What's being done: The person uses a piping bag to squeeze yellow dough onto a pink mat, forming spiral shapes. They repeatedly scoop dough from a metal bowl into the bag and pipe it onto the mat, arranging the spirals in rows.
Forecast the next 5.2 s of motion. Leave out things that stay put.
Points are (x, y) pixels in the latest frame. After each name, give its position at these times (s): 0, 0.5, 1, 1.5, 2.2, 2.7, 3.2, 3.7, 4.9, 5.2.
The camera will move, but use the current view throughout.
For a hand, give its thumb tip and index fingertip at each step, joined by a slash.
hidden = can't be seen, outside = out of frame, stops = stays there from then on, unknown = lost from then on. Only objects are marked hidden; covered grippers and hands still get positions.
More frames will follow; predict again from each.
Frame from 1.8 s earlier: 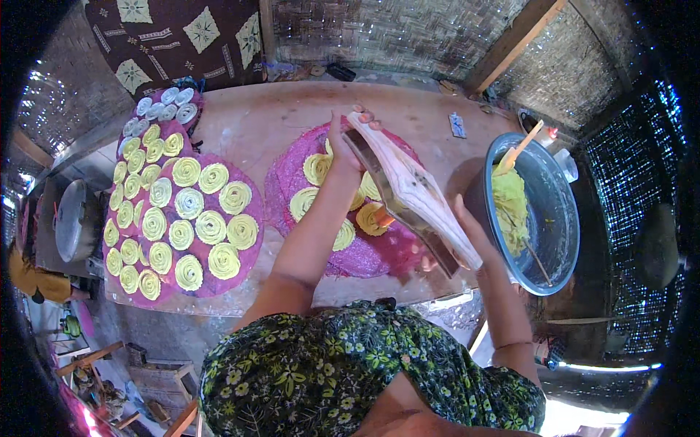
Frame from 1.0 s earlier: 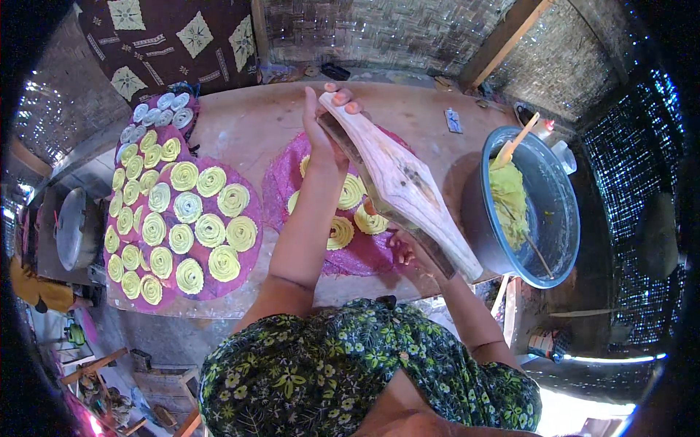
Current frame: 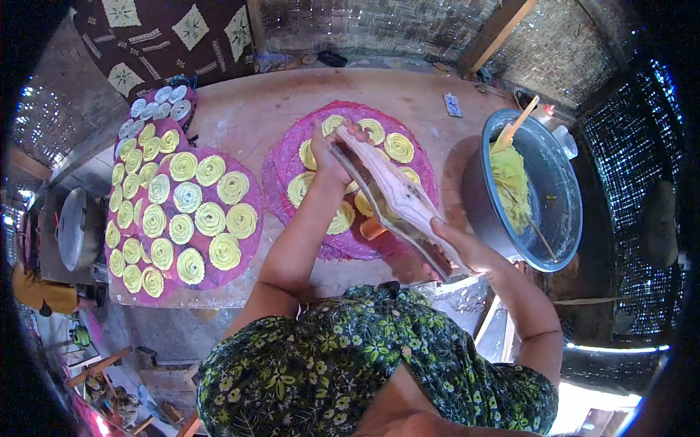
pale wooden press plunger: (399, 194) (402, 187) (386, 197) (382, 204) (416, 182) (425, 187) (435, 180) (434, 193) (392, 175) (326, 247)
wooden press handle with orange tube: (382, 216) (385, 209) (372, 219) (366, 227) (392, 200) (411, 203) (418, 199) (415, 207) (322, 125) (315, 205)
left hand: (314, 120)/(345, 129) (309, 109)/(337, 118) (299, 115)/(320, 126) (287, 130)/(297, 141) (291, 72)/(340, 84) (355, 115)/(376, 123) (358, 96)/(378, 110) (363, 101)/(370, 116) (285, 54)/(294, 77) (177, 106)/(202, 163)
right hand: (437, 221)/(420, 248) (444, 223)/(431, 246) (425, 227)/(418, 250) (386, 227)/(362, 244) (467, 202)/(430, 231) (456, 200)/(445, 235) (469, 200)/(459, 234) (471, 199)/(436, 217) (432, 190)/(406, 191) (427, 219)/(402, 225)

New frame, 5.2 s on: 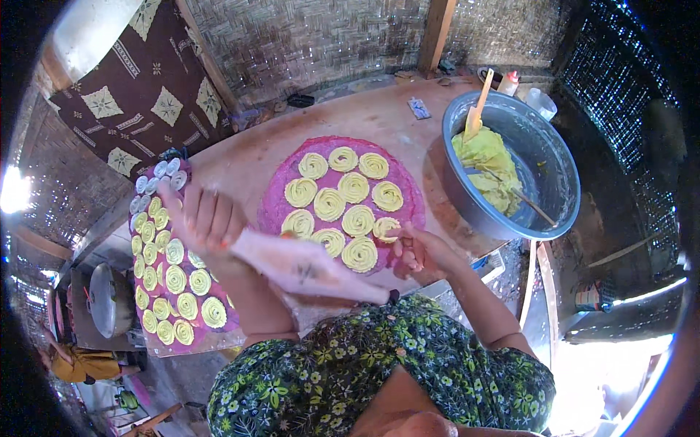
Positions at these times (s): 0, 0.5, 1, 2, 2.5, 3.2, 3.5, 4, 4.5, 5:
pale wooden press plunger: (304, 269) (266, 296) (275, 292) (296, 277) (356, 270) (423, 232) (521, 238) (319, 154) (231, 203) (275, 182)
wooden press handle with orange tube: (287, 236) (241, 274) (253, 265) (263, 257) (267, 254) (402, 210) (329, 208) (136, 177) (161, 171) (228, 136)
long-handled metal spoon: (530, 203) (530, 203) (530, 203) (530, 203) (530, 203) (530, 203) (521, 194) (505, 178) (526, 182) (504, 178)
left hand: (164, 184)/(189, 222) (199, 228)/(247, 285) (215, 219)/(261, 273) (168, 203)/(208, 249) (395, 276)/(396, 263) (405, 260)/(400, 240) (350, 236)/(361, 224) (153, 163)/(161, 157) (193, 169)/(182, 155) (261, 149)/(248, 126)
right hand: (409, 223)/(388, 236) (416, 238)/(408, 256) (405, 242)/(392, 247) (388, 265)/(392, 238) (416, 276)/(413, 262) (411, 298)/(375, 298) (536, 200)/(547, 172) (504, 177)/(511, 174) (541, 188)/(543, 187) (512, 191)/(513, 187)

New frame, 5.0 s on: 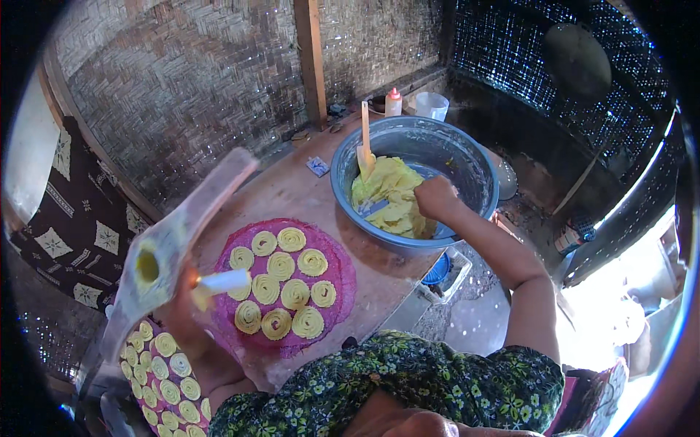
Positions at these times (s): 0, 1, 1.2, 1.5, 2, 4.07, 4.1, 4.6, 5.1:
pale wooden press plunger: (206, 291) (190, 254) (181, 275) (170, 272) (195, 255) (350, 280) (358, 274) (337, 296) (378, 219)
wooden press handle with orange tube: (155, 264) (277, 218) (251, 224) (244, 230) (206, 206) (225, 220) (224, 234) (299, 319) (326, 269)
long-handled metal spoon: (416, 197) (329, 207) (313, 234) (300, 216) (299, 193) (439, 211) stops
left hand: (184, 267)/(168, 251) (293, 218)/(278, 191) (265, 226)/(251, 198) (246, 216)/(233, 208) (227, 197)/(215, 187) (243, 221)/(238, 207) (247, 231)/(237, 218) (323, 345)/(329, 314) (329, 303)/(332, 249)
right hand: (428, 205)/(428, 201) (364, 213)/(336, 192) (358, 239)/(335, 219) (343, 220)/(315, 201) (360, 199)/(336, 180) (371, 242)/(317, 260) (380, 241)/(330, 253) (366, 355)/(342, 270) (433, 275)/(346, 283)

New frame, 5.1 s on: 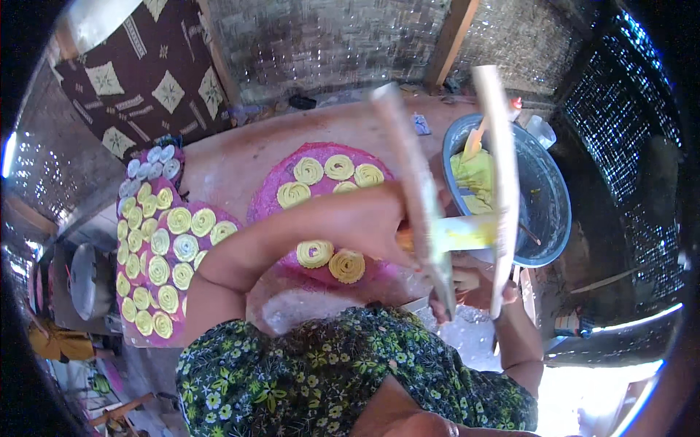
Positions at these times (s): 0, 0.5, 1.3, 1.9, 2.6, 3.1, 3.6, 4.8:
pale wooden press plunger: (504, 202) (459, 214) (419, 196) (417, 206) (421, 223) (419, 223) (397, 196) (253, 307)
wooden press handle with orange tube: (427, 224) (423, 232) (394, 212) (389, 224) (396, 237) (391, 234) (370, 216) (277, 335)
left hand: (416, 261)/(438, 207) (405, 112)/(448, 126) (349, 103)/(384, 113) (347, 111)/(383, 119) (360, 133)/(397, 143) (345, 133)/(374, 138) (267, 106)/(300, 103) (84, 250)/(125, 285)
right hand: (526, 279)/(439, 247) (498, 258)/(437, 268) (456, 248)/(431, 243) (458, 252)/(425, 255) (456, 262)/(418, 269) (427, 231)/(391, 229) (405, 259)/(381, 265) (384, 282)/(389, 252)

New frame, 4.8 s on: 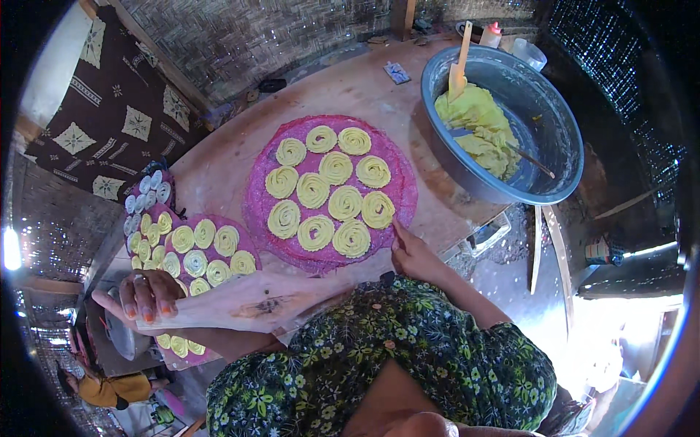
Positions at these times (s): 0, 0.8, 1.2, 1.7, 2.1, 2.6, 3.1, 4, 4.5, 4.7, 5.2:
pale wooden press plunger: (262, 304) (409, 216) (471, 182) (360, 75) (362, 91) (362, 91) (362, 91) (362, 91) (368, 83) (343, 82) (330, 172)
wooden press handle with orange tube: (287, 330) (372, 205) (429, 158) (382, 69) (389, 80) (389, 80) (389, 80) (389, 80) (396, 80) (382, 104) (316, 229)
pink mesh mat with dough spirals: (330, 190) (330, 190) (330, 190) (330, 190) (327, 190) (328, 189) (320, 187) (199, 204) stops
left hand: (94, 294)/(132, 316) (242, 128)/(293, 105) (203, 176)/(215, 163) (235, 219)/(232, 212) (256, 220)/(256, 216) (266, 211)/(261, 214) (251, 200)/(248, 201) (164, 230)/(154, 230) (319, 231)/(304, 210) (336, 235)/(319, 216) (180, 157)/(233, 107)
right hand: (397, 248)/(396, 216) (426, 291)/(423, 236) (447, 264)/(456, 221) (372, 105)/(404, 81) (387, 132)/(388, 117) (388, 153)/(394, 152) (362, 130)/(360, 124) (263, 139)/(258, 124) (383, 114)/(407, 90) (364, 121)/(377, 100) (398, 198)/(374, 222)

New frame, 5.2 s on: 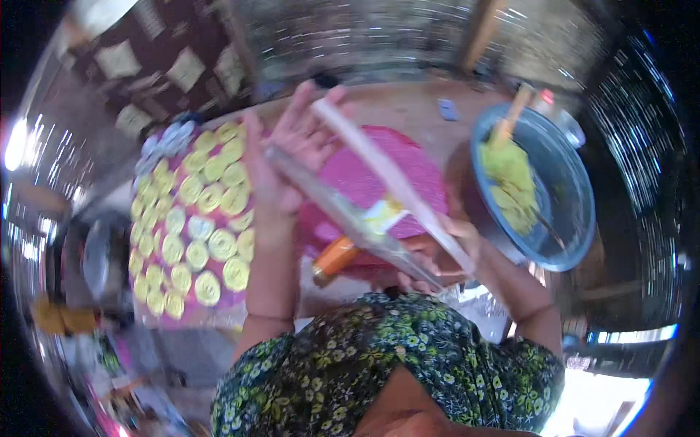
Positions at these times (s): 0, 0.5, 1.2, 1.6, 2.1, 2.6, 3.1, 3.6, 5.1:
pale wooden press plunger: (394, 184) (404, 260) (408, 196) (367, 202) (370, 195) (415, 185) (421, 191) (428, 182) (325, 186)
wooden press handle with orange tube: (355, 232) (365, 275) (377, 219) (354, 227) (358, 217) (395, 202) (393, 204) (401, 197) (323, 210)
left hand: (240, 118)/(307, 91) (331, 203)/(374, 189) (305, 116)/(333, 115) (283, 155)/(294, 147) (276, 145)/(295, 137) (326, 118)/(353, 123) (357, 195)/(366, 205) (331, 229)/(339, 222) (241, 153)/(258, 145)
right hand: (428, 225)/(397, 240) (397, 270)/(374, 273) (434, 200)/(407, 233) (393, 206)/(390, 243) (403, 202)/(407, 241) (445, 201)/(435, 229) (443, 214)/(425, 237) (445, 213)/(425, 230) (352, 181)/(367, 220)

